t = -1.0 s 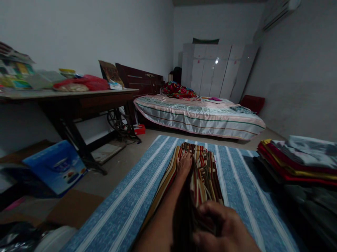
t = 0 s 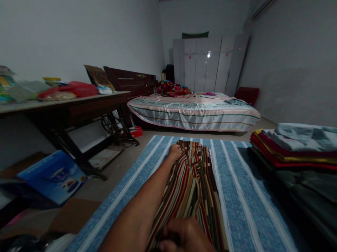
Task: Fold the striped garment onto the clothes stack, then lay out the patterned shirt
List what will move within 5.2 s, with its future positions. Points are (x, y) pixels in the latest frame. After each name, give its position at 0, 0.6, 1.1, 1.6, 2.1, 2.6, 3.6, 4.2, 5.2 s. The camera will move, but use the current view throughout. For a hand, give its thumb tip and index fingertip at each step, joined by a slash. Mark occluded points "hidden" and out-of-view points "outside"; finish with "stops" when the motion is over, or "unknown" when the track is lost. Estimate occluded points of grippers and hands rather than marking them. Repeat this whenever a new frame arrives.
red and brown striped garment: (190, 193) (185, 197) (186, 198) (181, 196) stops
left hand: (184, 151)/(183, 151) (184, 151)/(184, 150) (180, 149)/(181, 149) (188, 153)/(190, 150) (189, 160)/(185, 159) (195, 156)/(190, 156) (188, 154)/(192, 151) (191, 155)/(193, 154) (187, 157)/(190, 159)

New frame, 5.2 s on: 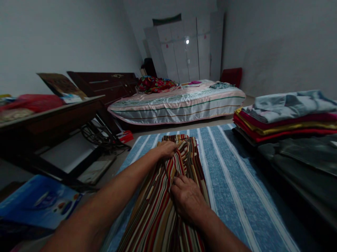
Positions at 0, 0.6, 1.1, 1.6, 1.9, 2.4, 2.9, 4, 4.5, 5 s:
left hand: (173, 153)/(176, 154) (167, 155)/(166, 159) (173, 160)/(172, 163) (177, 159)/(177, 159) (172, 149)/(175, 149) (171, 156)/(173, 154) (162, 152)/(165, 152) (170, 163)/(165, 168) stops
right hand: (176, 195)/(173, 194) (173, 192)/(170, 193) (173, 193)/(169, 193) (176, 194)/(172, 194) (181, 186)/(175, 188) (190, 183)/(179, 177) (187, 181)/(178, 177) (182, 182)/(175, 181) (183, 184)/(177, 180) (182, 187)/(175, 187)

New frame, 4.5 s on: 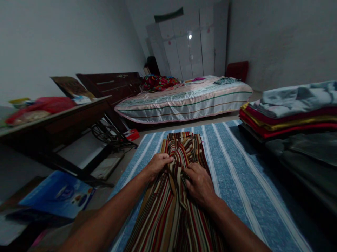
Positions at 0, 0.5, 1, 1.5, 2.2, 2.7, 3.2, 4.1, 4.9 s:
left hand: (175, 158)/(169, 163) (176, 158)/(170, 164) (177, 159)/(171, 163) (177, 158)/(172, 164) (175, 156)/(172, 161) (176, 163)/(182, 155) (173, 158)/(177, 159) (175, 158)/(179, 153) (178, 158)/(180, 154)
right hand: (188, 179)/(182, 175) (187, 182)/(181, 182) (184, 184)/(179, 185) (187, 186)/(176, 172) (185, 181)/(186, 181) (187, 182)/(189, 183) (187, 186)/(189, 185) (191, 185)/(193, 185) unknown

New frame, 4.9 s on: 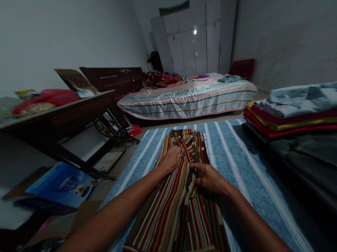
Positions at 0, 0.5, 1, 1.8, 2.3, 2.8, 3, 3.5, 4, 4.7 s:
red and brown striped garment: (181, 190) (181, 192) (182, 196) (183, 209) (185, 215) (182, 216) (182, 213) (187, 209) stops
left hand: (179, 155)/(182, 151) (181, 153)/(183, 152) (187, 158)/(187, 155) outside outside outside outside (178, 209)/(185, 203) (190, 201)/(187, 182) (194, 214)/(187, 183)

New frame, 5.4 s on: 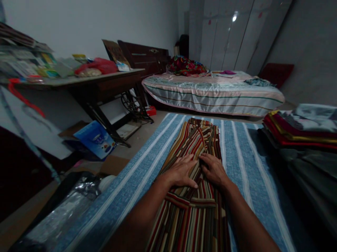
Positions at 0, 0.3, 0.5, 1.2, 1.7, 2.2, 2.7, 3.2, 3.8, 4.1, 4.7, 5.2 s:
left hand: (197, 189)/(198, 162) (196, 195)/(195, 167) (195, 196)/(194, 167) (192, 176)/(187, 156) (198, 150)/(200, 146) (202, 146)/(198, 138) (204, 141)/(198, 135) (200, 138)/(199, 138) (197, 145)/(198, 146) (198, 146)/(198, 147) (198, 146)/(198, 148) (199, 144)/(199, 145)
right hand: (204, 166)/(198, 157) (203, 165)/(197, 157) (203, 165)/(197, 157) (203, 165)/(196, 157) (203, 165)/(196, 157) (203, 165)/(196, 157) (203, 164)/(196, 157) (202, 164)/(196, 157) (203, 160)/(200, 152) (202, 158)/(202, 155) (203, 158)/(204, 159) (205, 159)/(204, 160)

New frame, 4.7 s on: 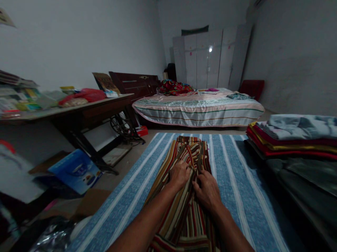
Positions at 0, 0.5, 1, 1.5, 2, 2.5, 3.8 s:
red and brown striped garment: (187, 200) (188, 199) (188, 201) (188, 199) (189, 199) (186, 202) (179, 220)
left hand: (189, 168)/(189, 170) (189, 165)/(190, 166) (197, 158)/(191, 154) (198, 158)/(191, 150) (204, 162)/(196, 153) (204, 175)/(200, 169) (199, 250)/(196, 213)
right hand: (195, 182)/(196, 183) (197, 182)/(197, 184) (198, 182)/(194, 175) (198, 182)/(195, 178) (198, 183)/(194, 180) (197, 184)/(194, 181) (193, 200)/(189, 196)

